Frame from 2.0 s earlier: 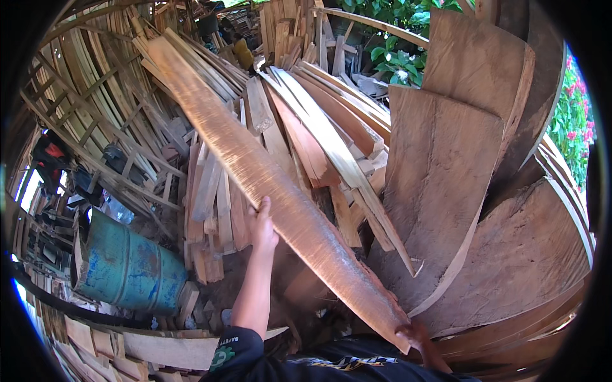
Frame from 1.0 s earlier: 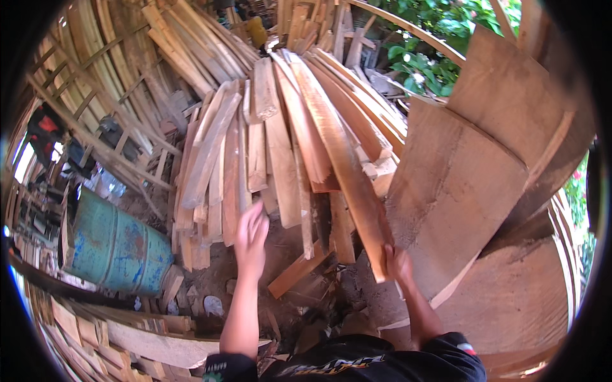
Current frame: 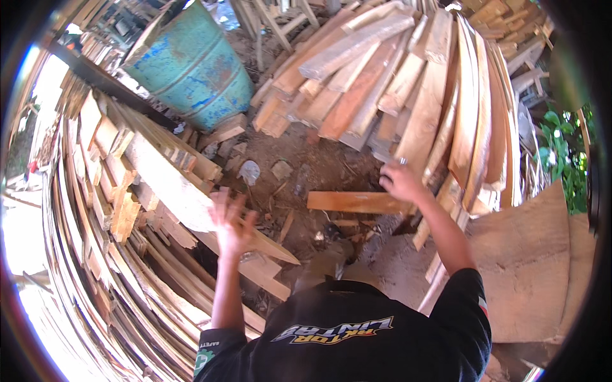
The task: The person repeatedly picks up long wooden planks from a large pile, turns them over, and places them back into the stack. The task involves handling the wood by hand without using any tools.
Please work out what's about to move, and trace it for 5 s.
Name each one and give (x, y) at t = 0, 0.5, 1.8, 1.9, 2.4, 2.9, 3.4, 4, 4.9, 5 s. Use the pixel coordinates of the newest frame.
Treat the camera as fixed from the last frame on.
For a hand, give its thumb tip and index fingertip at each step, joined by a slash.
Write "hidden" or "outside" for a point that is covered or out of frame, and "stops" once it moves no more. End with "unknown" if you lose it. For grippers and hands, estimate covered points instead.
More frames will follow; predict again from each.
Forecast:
left hand: (252, 212)/(240, 198) (265, 221)/(260, 228) (265, 225)/(259, 231) (266, 229)/(259, 234) (266, 246)/(261, 249) (204, 181)/(205, 173) (220, 81)/(221, 80) (234, 153)/(236, 154) (234, 138)/(234, 142) (237, 136)/(237, 140)
right hand: (385, 179)/(387, 173) (407, 235)/(411, 226) (352, 76)/(358, 71) (363, 89)/(368, 82) (371, 114)/(372, 100) (352, 89)/(359, 79) (332, 73)/(348, 64) (333, 64)/(347, 63) (335, 60)/(346, 55) (331, 59)/(343, 53)

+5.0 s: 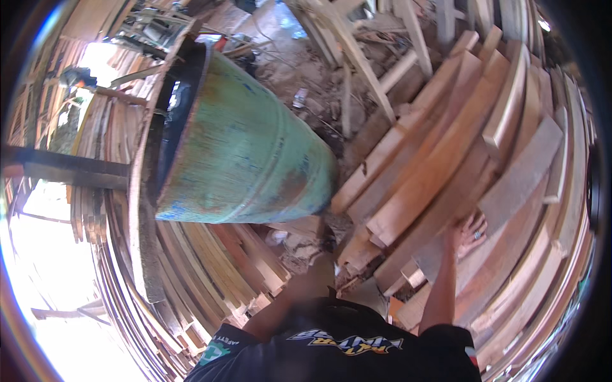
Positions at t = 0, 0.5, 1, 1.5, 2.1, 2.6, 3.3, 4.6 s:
left hand: (312, 283)/(311, 281) (311, 268)/(310, 266) (307, 267)/(308, 261) (314, 260)/(317, 253) (346, 257)/(350, 249) (338, 265)/(338, 260) (362, 180)/(362, 173) (353, 12)/(340, 1)
right hand: (458, 219)/(476, 213) (461, 221)/(480, 216) (462, 210)/(479, 207) (441, 231)/(454, 221) (455, 243)/(462, 236) (431, 260)/(440, 251) (439, 253)/(460, 251) (473, 224)/(492, 220)

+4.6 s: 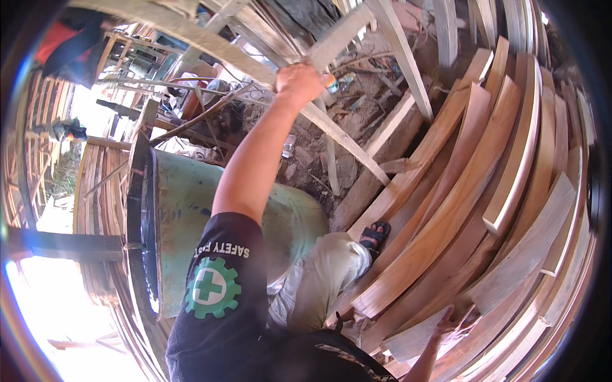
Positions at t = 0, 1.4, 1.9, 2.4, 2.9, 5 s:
left hand: (318, 78)/(301, 61) (322, 105)/(304, 70) (330, 110)/(312, 77) (304, 116)/(291, 84) (304, 108)/(291, 91) unknown
right hand: (454, 306)/(475, 304) (452, 316)/(472, 314) (440, 331)/(462, 325) (434, 325)/(455, 314) (485, 274)/(489, 271) (559, 219)/(557, 219)

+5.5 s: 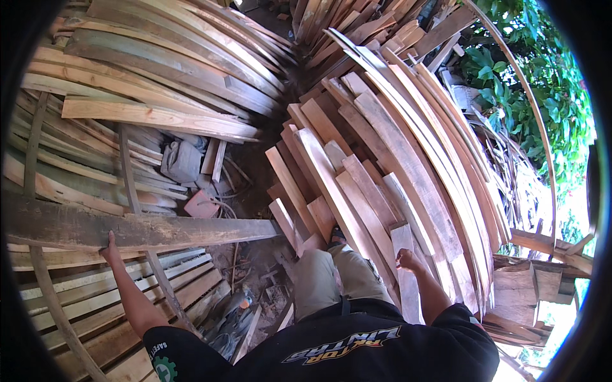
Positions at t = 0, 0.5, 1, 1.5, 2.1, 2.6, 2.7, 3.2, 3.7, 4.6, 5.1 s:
left hand: (111, 231)/(104, 235) (112, 228)/(105, 236) (110, 243)/(109, 254) (130, 246)/(133, 260) (144, 226)/(144, 238) (159, 152)/(152, 158) (152, 136)/(145, 140) (180, 125)/(170, 129) (199, 41)/(196, 25) stops
right hand: (395, 267)/(398, 261) (412, 259)/(413, 256) (416, 213)/(415, 213) (432, 141)/(429, 141) (431, 99)/(429, 96) (447, 108)/(446, 107) (434, 117)/(432, 117) (403, 118)/(402, 120) (369, 103)/(370, 102) (368, 112)/(383, 118) (363, 116)/(378, 121)

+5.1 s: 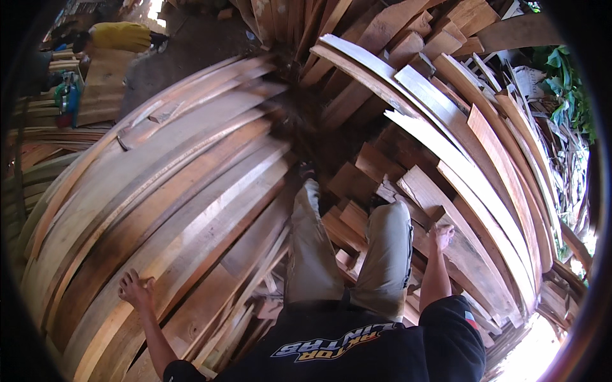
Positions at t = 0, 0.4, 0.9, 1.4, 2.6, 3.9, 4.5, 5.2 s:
orange-brown plank with saw marks: (507, 177) (507, 177) (507, 177) (507, 177) (507, 177) (509, 182) (479, 139) (447, 114)
pale thin plank with a jagged end: (471, 179) (471, 179) (471, 179) (471, 179) (471, 179) (471, 179) (471, 179) (465, 151)
left hand: (149, 284)/(131, 271) (151, 290)/(130, 276) (240, 220)/(231, 206) (256, 203)/(253, 197) (279, 129)/(278, 124) (476, 128)/(477, 127) (408, 75)/(421, 76) (352, 50)/(362, 41)
right hand: (434, 225)/(453, 226) (446, 228)/(452, 228) (454, 220)/(459, 223) (445, 209)/(461, 217) (440, 215)/(459, 223) (441, 214)/(457, 224) (408, 149)/(419, 151) (414, 113)/(409, 115)

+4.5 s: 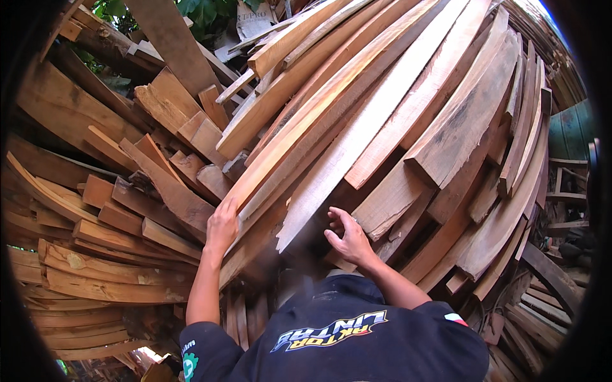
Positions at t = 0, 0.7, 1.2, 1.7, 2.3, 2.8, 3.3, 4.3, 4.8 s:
orange-brown plank with saw marks: (320, 103) (282, 163) (281, 167) (281, 167) (325, 127) (347, 101) (356, 100) stops
pale thin plank with a jagged end: (363, 124) (349, 125) (313, 168) (340, 139) (312, 122) (306, 121) (325, 96) (338, 85) (342, 73)
reddish plank with a pale edge: (421, 100) (421, 100) (421, 100) (421, 100) (421, 100) (421, 100) (419, 89) (368, 106) (331, 116)
long plank with a rough grey edge: (258, 237) (258, 237) (258, 237) (258, 237) (258, 237) (258, 237) (258, 237) (258, 237) (335, 156)
left hand: (234, 214)/(235, 197) (212, 259)/(202, 247) (207, 307)/(203, 302) (255, 270)/(241, 250) (192, 270)/(195, 255) (208, 278)/(210, 262) (227, 264)/(221, 251) (265, 170)/(263, 179) (254, 156)/(248, 162)
right hand: (327, 232)/(333, 211) (286, 204)/(289, 209) (240, 272)/(245, 275) (283, 246)/(289, 239) (339, 139)/(335, 135) (305, 132)/(314, 127) (373, 139)/(398, 133) (284, 209)/(295, 199) (295, 199)/(296, 199)

